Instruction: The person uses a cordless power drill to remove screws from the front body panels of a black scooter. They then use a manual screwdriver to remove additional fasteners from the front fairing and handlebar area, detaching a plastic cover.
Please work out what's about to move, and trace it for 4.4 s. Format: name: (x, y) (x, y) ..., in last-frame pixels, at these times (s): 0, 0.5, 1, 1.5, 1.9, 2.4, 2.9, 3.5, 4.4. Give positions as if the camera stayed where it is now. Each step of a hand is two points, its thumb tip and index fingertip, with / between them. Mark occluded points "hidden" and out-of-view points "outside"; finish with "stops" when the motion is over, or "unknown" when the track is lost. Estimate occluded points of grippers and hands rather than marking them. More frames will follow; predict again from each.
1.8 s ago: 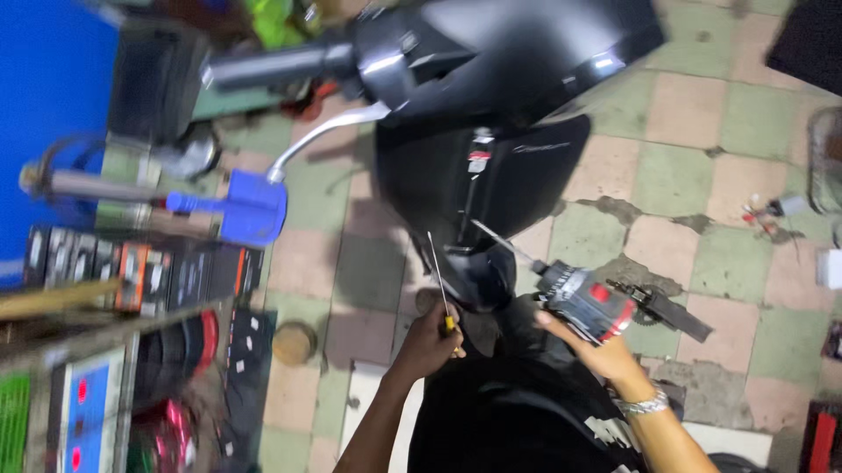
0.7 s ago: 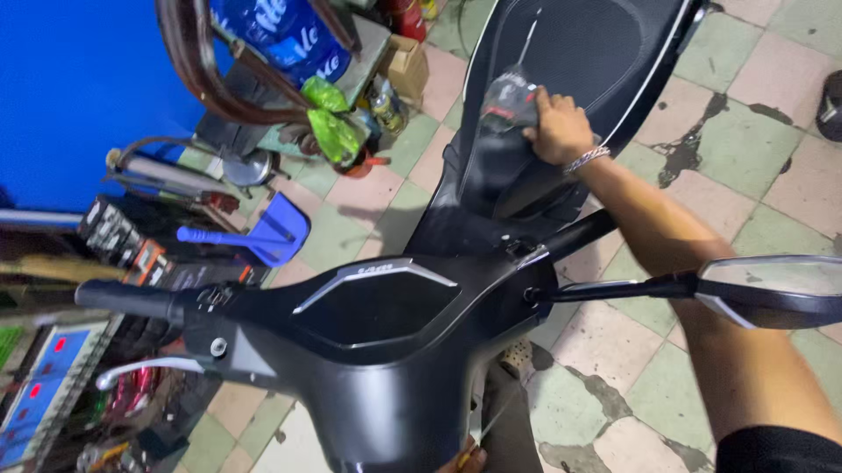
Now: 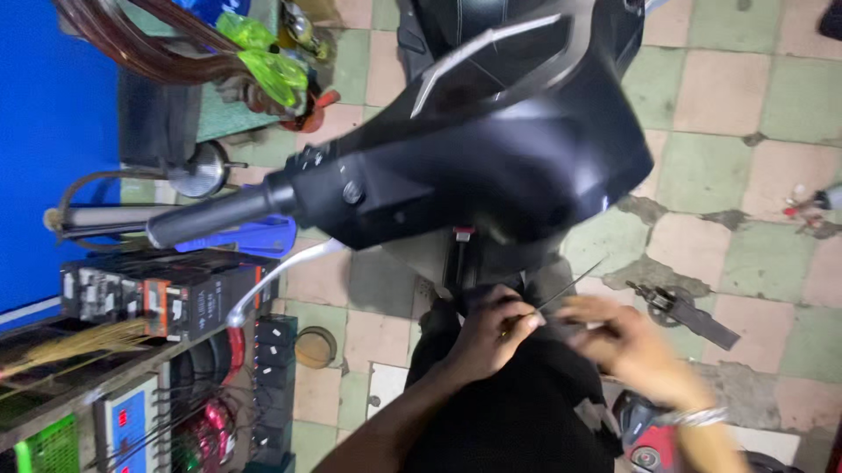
yellow-handled screwdriver: (533, 313) (534, 297) (528, 291) (489, 247) (479, 257) (469, 268) (461, 277) (478, 322) (312, 195)
small red and silver emblem: (463, 233) (463, 233) (463, 233) (463, 233) (463, 233) (463, 233) (458, 231) (392, 265) (301, 183)
left hand: (537, 322)/(537, 318) (502, 252)/(515, 255) (485, 239)/(505, 242) (444, 241)/(445, 233) (447, 238)/(438, 212) (450, 238)/(449, 213) (453, 245)/(451, 224) (397, 272)/(400, 266) (299, 175)/(305, 182)
right hand: (582, 350)/(571, 319) (549, 321)/(551, 304) (534, 306)/(542, 294) (501, 288)/(516, 292) (471, 262)/(496, 261) (447, 243)/(462, 240) (468, 288)/(491, 295) (481, 355)/(482, 364) (298, 201)/(308, 194)

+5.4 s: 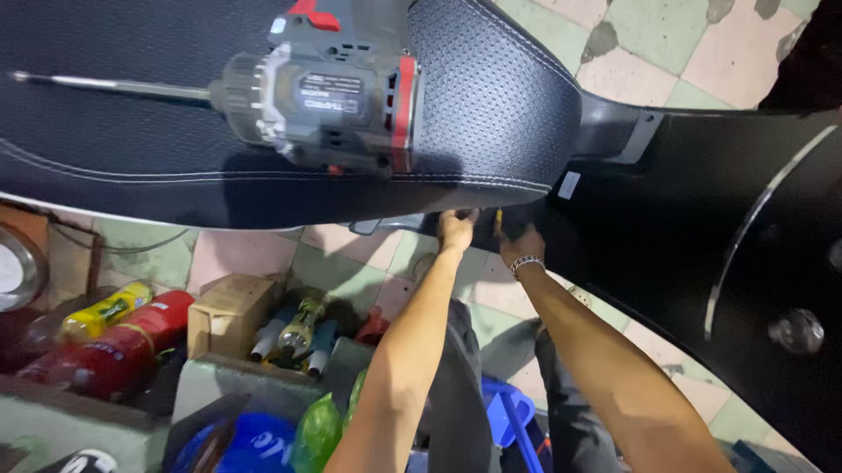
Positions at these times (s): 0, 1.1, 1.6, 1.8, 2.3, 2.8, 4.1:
grey and red cordless drill: (322, 99) outside outside outside outside outside outside
left hand: (476, 214)/(470, 207) outside outside outside outside outside outside
right hand: (498, 238)/(522, 231) outside outside outside outside outside outside

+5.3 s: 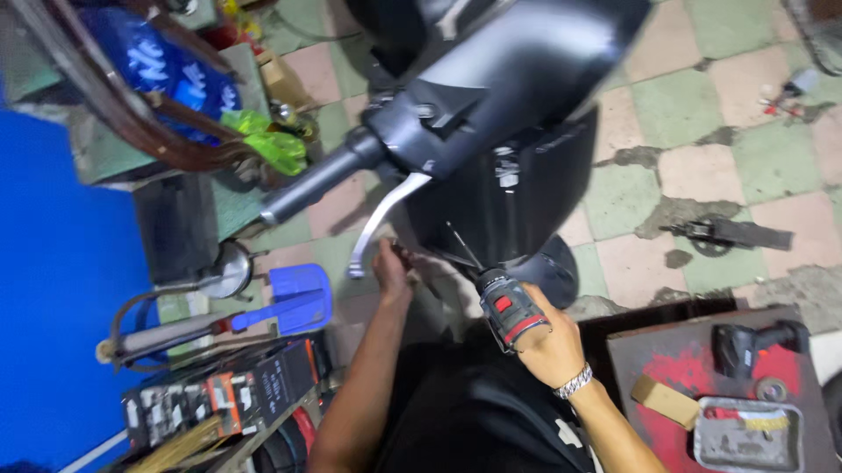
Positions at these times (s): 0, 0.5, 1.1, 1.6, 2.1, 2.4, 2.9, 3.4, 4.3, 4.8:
grey and red cordless drill: (510, 310) (332, 204) (365, 158) (402, 137) (431, 115) (428, 104) stops
left hand: (389, 236)/(400, 246) (339, 176)/(339, 174) (424, 138)/(424, 134) (379, 160)/(404, 137) (423, 120)/(434, 105) (405, 172)/(404, 169) (413, 273)/(418, 270) (463, 286)/(464, 281) (486, 289)/(486, 282) (390, 234)/(392, 230)
right hand: (513, 325)/(515, 283) (349, 235)/(362, 199) (360, 188)/(390, 175) (382, 153)/(409, 163) (361, 225)/(373, 224) (381, 253)/(388, 246) (499, 283)/(502, 269) (512, 267)/(509, 259) (523, 259)/(517, 254) (424, 255)/(418, 256)

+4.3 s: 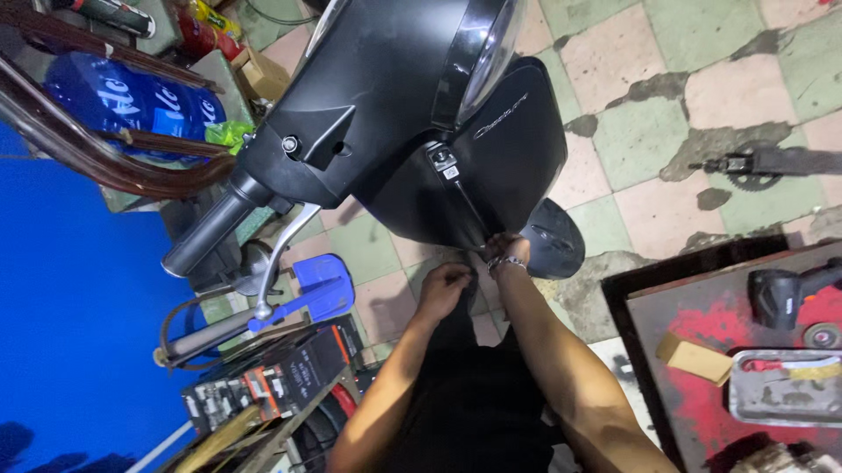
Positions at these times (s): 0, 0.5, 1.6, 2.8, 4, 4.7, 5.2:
yellow-handled screwdriver: hidden hidden (415, 122) (506, 296) (522, 278) (529, 286) (534, 291)
left hand: (466, 277)/(466, 270) (370, 231)/(372, 225) (424, 147)/(420, 144) (501, 259)/(503, 259) (502, 254)/(507, 253) (509, 261)/(500, 255) (515, 249)/(491, 241)
right hand: (510, 237)/(503, 233) (407, 247)/(402, 248) (372, 214)/(376, 213) (508, 306)/(509, 300) (522, 292)/(523, 281) (503, 271)/(512, 277) (539, 297)/(544, 314)

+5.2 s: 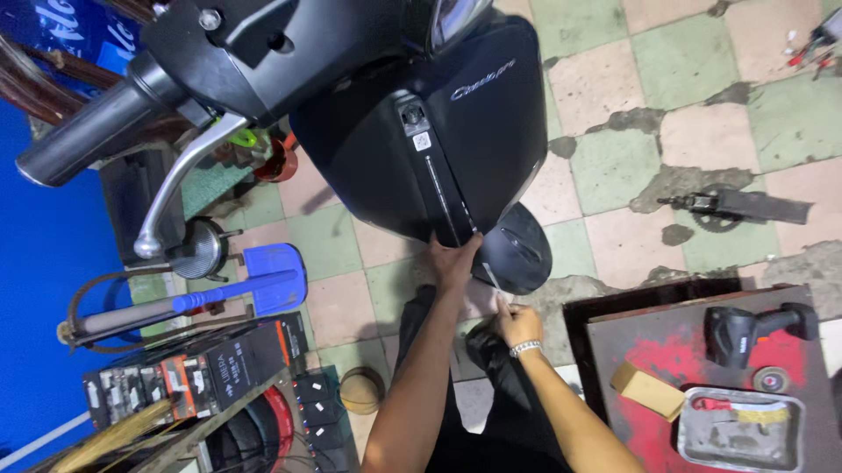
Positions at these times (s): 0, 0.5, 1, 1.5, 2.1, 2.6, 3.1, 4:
yellow-handled screwdriver: (495, 285) (471, 209) (507, 239) (495, 246) (518, 280) (507, 291) stops
long black plastic trim cover: (435, 181) (470, 170) (526, 213) (510, 214) (520, 255) (506, 266) (510, 274) (513, 272)
thin wires with connector: hidden hidden (461, 228) (452, 224) (462, 249) (454, 259) (462, 261) (466, 262)
left hand: (480, 236)/(456, 227) (452, 235)/(444, 228) (457, 245)/(458, 232) (451, 242)/(453, 244) (459, 229)/(467, 230) (450, 261)/(454, 265) (455, 265)/(455, 264) (449, 239)/(446, 244)
right hand: (499, 296)/(502, 316) (428, 218)/(463, 195) (469, 248)/(492, 241) (466, 265)/(481, 253) (489, 298)/(496, 286) (485, 316)/(482, 297) (488, 321)/(488, 301) (494, 317)/(498, 296)

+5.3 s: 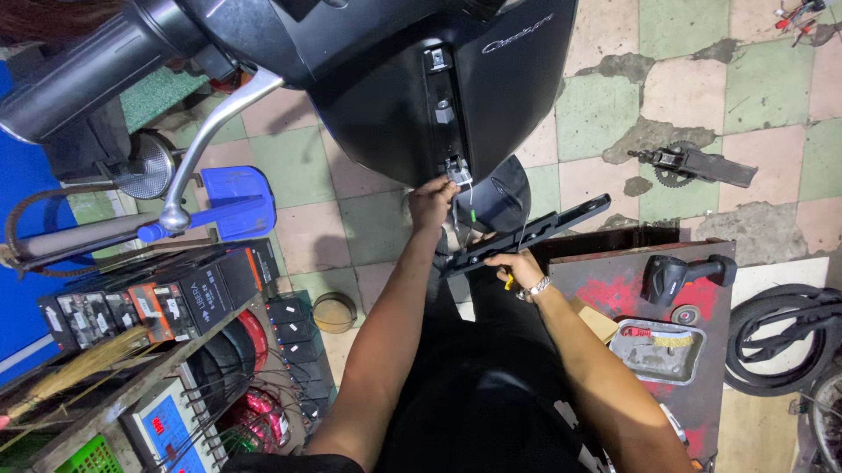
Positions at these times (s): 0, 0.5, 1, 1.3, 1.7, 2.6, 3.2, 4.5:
yellow-handled screwdriver: (512, 267) (508, 252) (511, 244) (516, 240) (514, 247) (507, 255) (505, 254) (491, 245)
long black plastic trim cover: (529, 235) (524, 237) (527, 228) (531, 225) (528, 228) (524, 223) (522, 226) (503, 191)
thin wires with connector: (464, 213) (457, 218) (464, 214) (471, 207) (465, 219) (467, 208) (463, 215) (464, 188)
left hand: (454, 186)/(452, 179) (445, 223)/(445, 215) (466, 198)/(461, 191) (459, 177)/(460, 178) (475, 217)/(470, 213) (463, 187)/(462, 184) (462, 196)/(468, 194) (467, 189)/(469, 195)
right hand: (491, 261)/(490, 260) (487, 270)/(484, 249) (496, 262)/(491, 246) (496, 258)/(491, 242) (493, 258)/(492, 251) (485, 249)/(483, 241) (481, 257)/(481, 251) (479, 234)/(483, 226)

